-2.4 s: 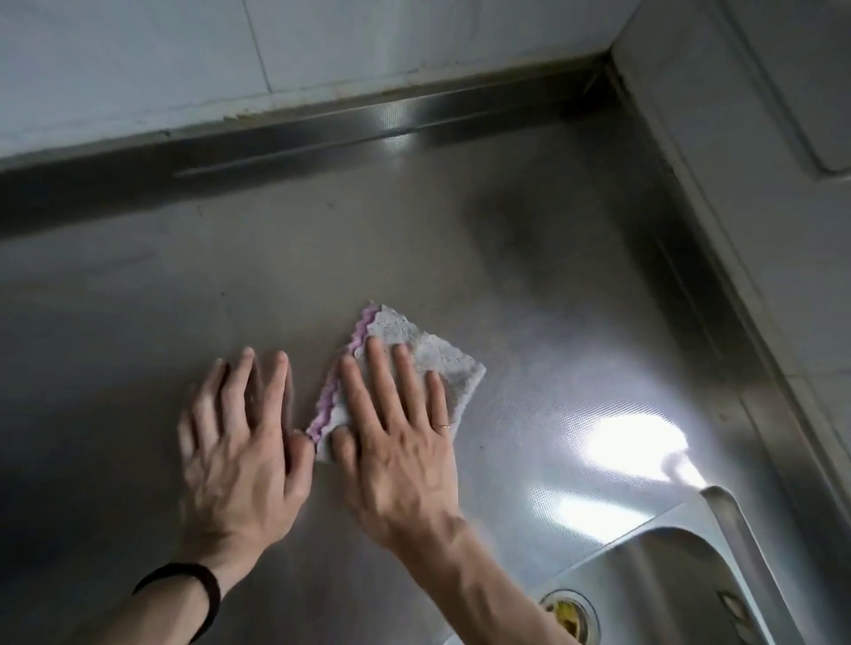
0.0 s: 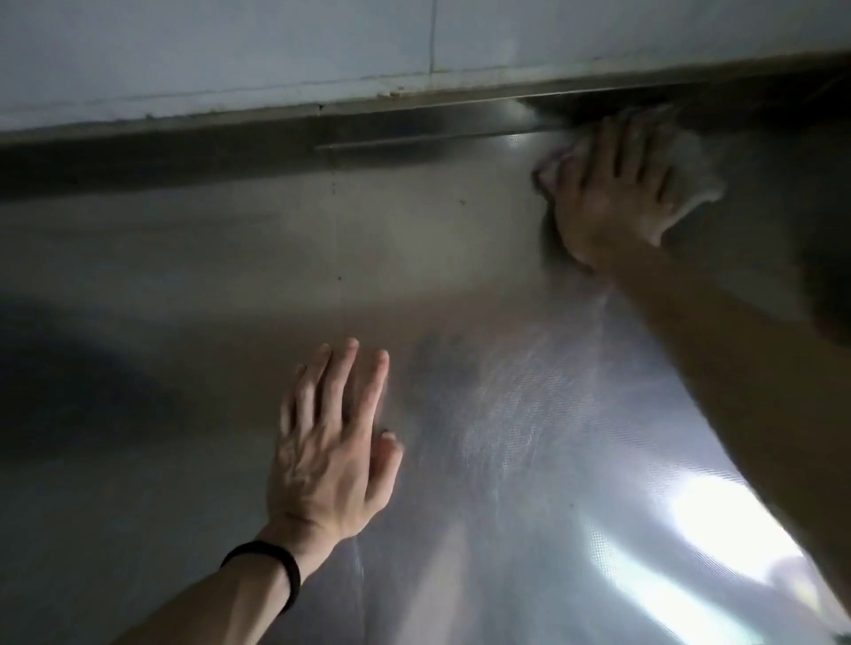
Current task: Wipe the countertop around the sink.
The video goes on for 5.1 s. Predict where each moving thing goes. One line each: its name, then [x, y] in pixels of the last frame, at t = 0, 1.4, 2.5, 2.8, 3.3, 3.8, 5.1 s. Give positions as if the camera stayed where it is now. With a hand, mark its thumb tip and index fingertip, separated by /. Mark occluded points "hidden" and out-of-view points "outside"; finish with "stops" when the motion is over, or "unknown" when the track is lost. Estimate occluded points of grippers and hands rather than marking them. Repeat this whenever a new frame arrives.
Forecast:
gray rag with pink trim: [632, 173] [721, 474] outside outside outside outside outside
left hand: [386, 437]/[374, 355] [380, 429]/[373, 356] outside/[502, 627] outside/[503, 643] outside outside outside
right hand: [576, 156]/[619, 118] [663, 480]/[711, 430] outside outside outside outside outside

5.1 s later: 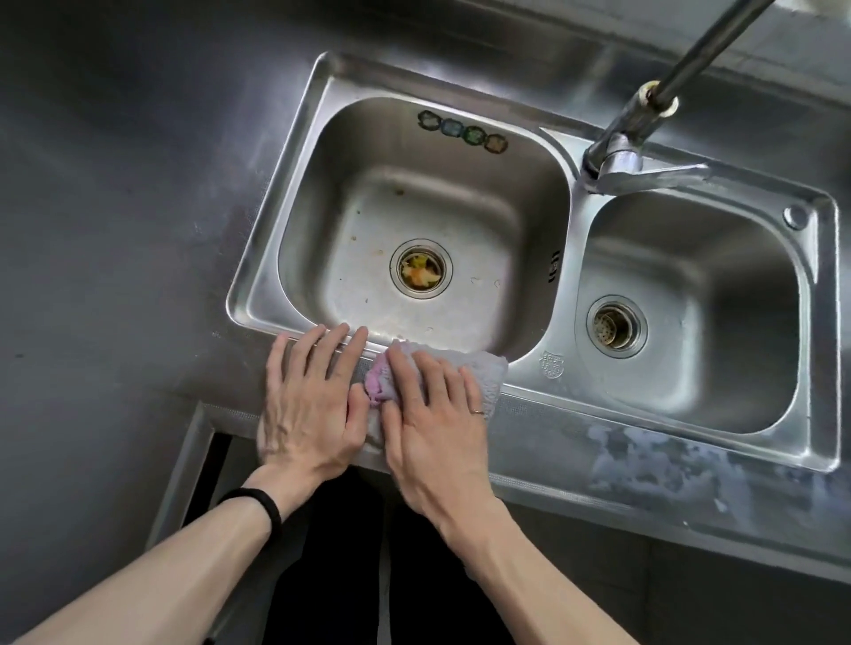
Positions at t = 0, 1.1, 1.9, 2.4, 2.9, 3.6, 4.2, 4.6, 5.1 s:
gray rag with pink trim: [436, 388] [558, 434] [604, 436] [562, 244] [561, 348] [716, 481] [736, 510] outside outside
left hand: [356, 387]/[356, 331] [362, 388]/[357, 342] [503, 397]/[490, 362] [502, 400]/[489, 360] [502, 398]/[488, 362] [501, 398]/[491, 362] [636, 442]/[627, 389] [699, 461]/[688, 418] [706, 462]/[688, 421]
right hand: [395, 399]/[406, 352] [523, 462]/[544, 401] [571, 438]/[575, 380] [554, 241]/[569, 201] [562, 361]/[586, 303] [684, 466]/[716, 434] [697, 516]/[714, 463] [844, 539]/outside outside

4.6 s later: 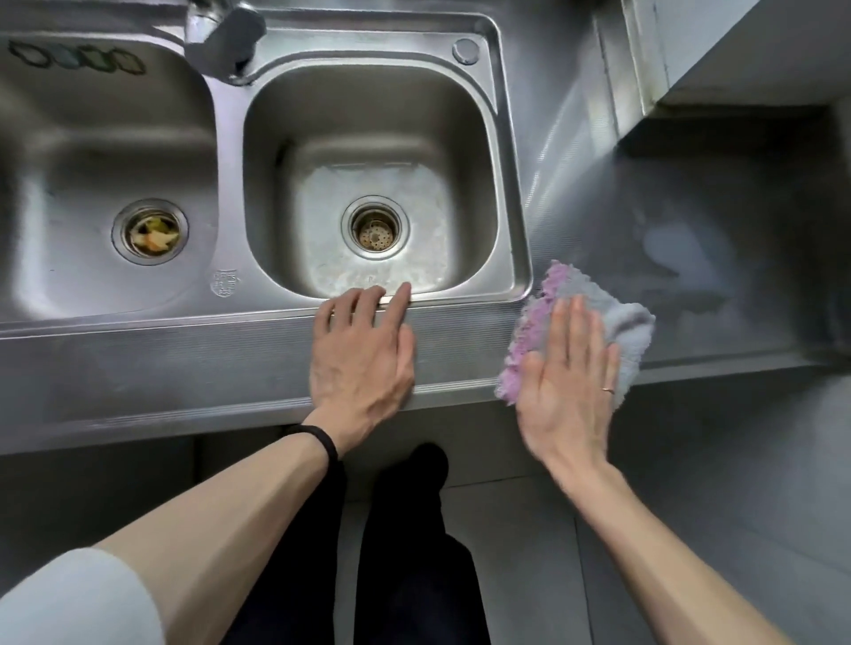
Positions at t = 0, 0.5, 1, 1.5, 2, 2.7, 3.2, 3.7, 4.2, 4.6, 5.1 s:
gray rag with pink trim: [574, 335] [612, 334] [581, 267] [575, 250] [672, 354] [771, 224] [604, 278] [652, 213] [584, 219] [777, 269] [563, 315]
left hand: [397, 328]/[395, 291] [400, 327]/[395, 294] [398, 329]/[394, 293] [400, 329]/[394, 294] [427, 317]/[414, 290] [471, 303]/[460, 284] stops
right hand: [538, 354]/[564, 306] [577, 346]/[588, 298] [544, 279]/[557, 230] [536, 261]/[560, 210] [635, 378]/[662, 333] [740, 226]/[768, 192] [565, 294]/[569, 237] [614, 215]/[647, 168] [541, 232]/[559, 177] [742, 275]/[749, 241] [515, 339]/[534, 280]

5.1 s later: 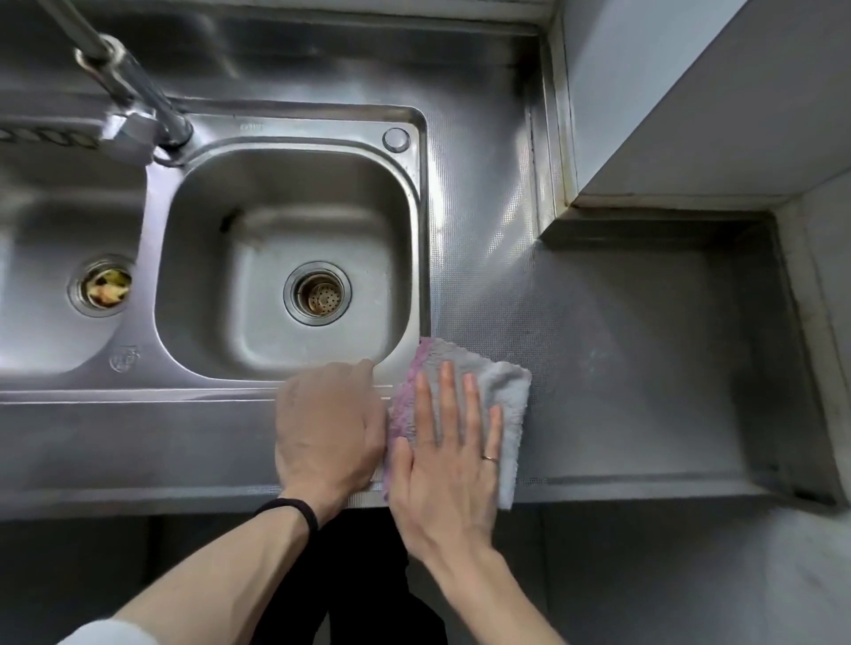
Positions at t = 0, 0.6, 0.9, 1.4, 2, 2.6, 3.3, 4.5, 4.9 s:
gray rag with pink trim: [459, 418] [470, 355] [479, 258] [477, 131] [369, 82] [421, 91] [440, 368] [132, 306] [135, 215]
left hand: [365, 396]/[363, 375] [366, 402]/[363, 376] [366, 397]/[364, 376] [360, 381]/[365, 379] [364, 379]/[365, 382] [360, 384]/[363, 384] [351, 380]/[350, 361] [67, 378]/[88, 370] [73, 381]/[89, 372]
right hand: [404, 440]/[433, 377] [430, 391]/[451, 334] [446, 288]/[461, 235] [446, 151]/[456, 110] [360, 116]/[343, 64] [416, 120]/[403, 80] [416, 409]/[408, 385] [110, 334]/[93, 292] [102, 266]/[148, 232]

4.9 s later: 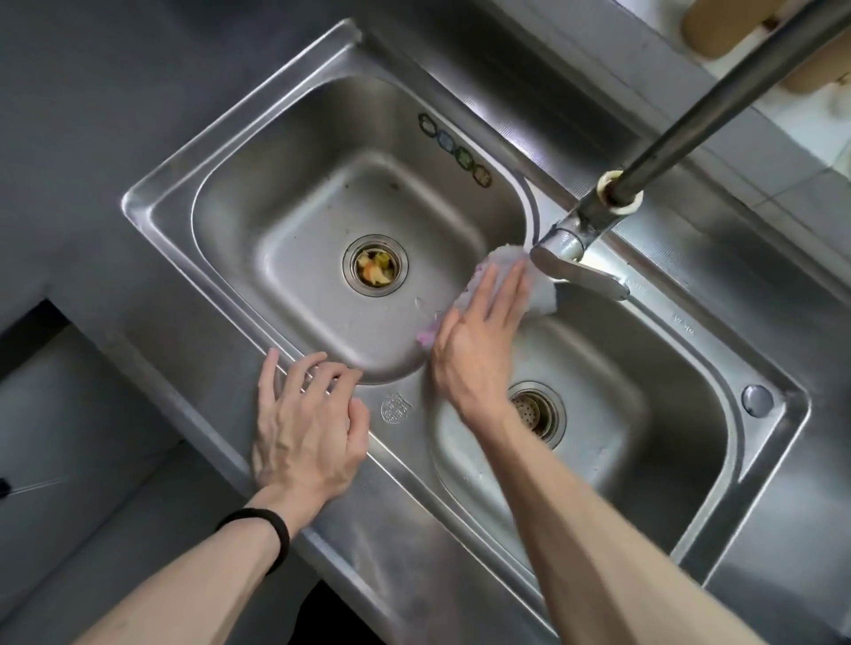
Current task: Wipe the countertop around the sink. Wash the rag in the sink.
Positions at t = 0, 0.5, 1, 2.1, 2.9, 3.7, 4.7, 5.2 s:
gray rag with pink trim: [492, 293] [448, 357] [432, 391] [623, 188] [755, 482] [399, 464] [478, 535] [485, 536]
left hand: [351, 400]/[352, 382] [350, 400]/[352, 384] [347, 402]/[351, 384] [351, 401]/[354, 384] [345, 400]/[347, 387] [348, 401]/[350, 390] [513, 366]/[525, 316] [614, 285]/[608, 286]
right hand: [441, 321]/[478, 300] [448, 356]/[452, 348] [437, 389]/[429, 392] [601, 238]/[610, 177] [731, 540]/[728, 482] [363, 505]/[378, 451] [446, 562]/[453, 516] [446, 567]/[455, 522]

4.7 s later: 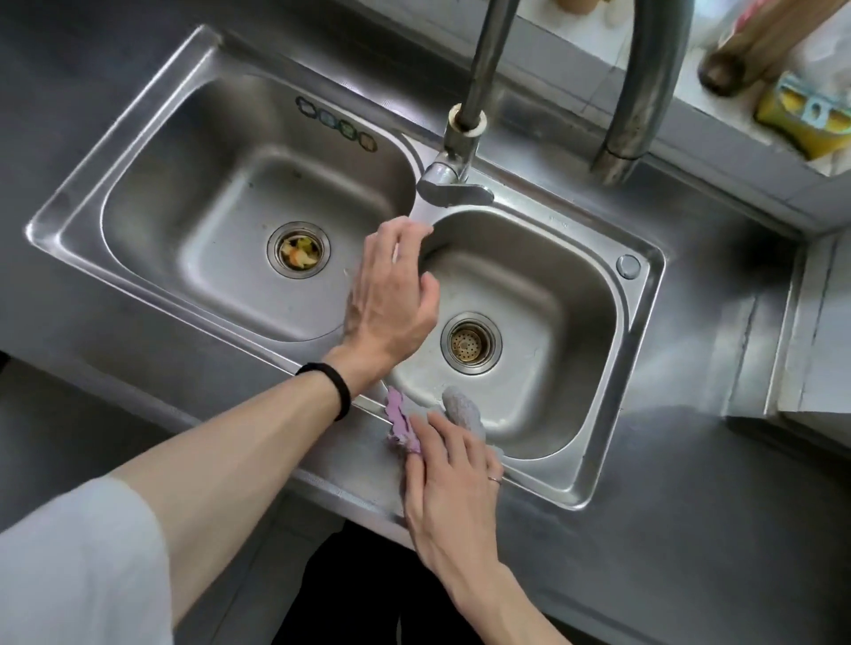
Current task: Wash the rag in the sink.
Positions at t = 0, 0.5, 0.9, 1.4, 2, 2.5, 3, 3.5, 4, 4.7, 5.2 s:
gray rag with pink trim: [436, 428] [442, 428] [442, 425] [441, 426] [442, 426] [443, 426] [449, 430] [471, 390] [508, 293] [481, 298] [486, 294]
left hand: [421, 278]/[421, 237] [481, 193]/[480, 197] [476, 195]/[479, 203] [476, 193]/[478, 204] [468, 198]/[474, 205] [467, 198]/[470, 205] [524, 244]/[528, 251] [510, 262]/[523, 263] [498, 269]/[499, 275] [472, 274]/[472, 261] [483, 265]/[489, 262]
right hand: [414, 454]/[414, 422] [416, 459]/[416, 426] [414, 460]/[416, 424] [415, 459]/[415, 423] [413, 462]/[412, 424] [412, 462]/[411, 423] [411, 465]/[409, 425] [489, 385]/[466, 392] [525, 283]/[512, 273] [508, 290]/[503, 287] [502, 286]/[500, 288]

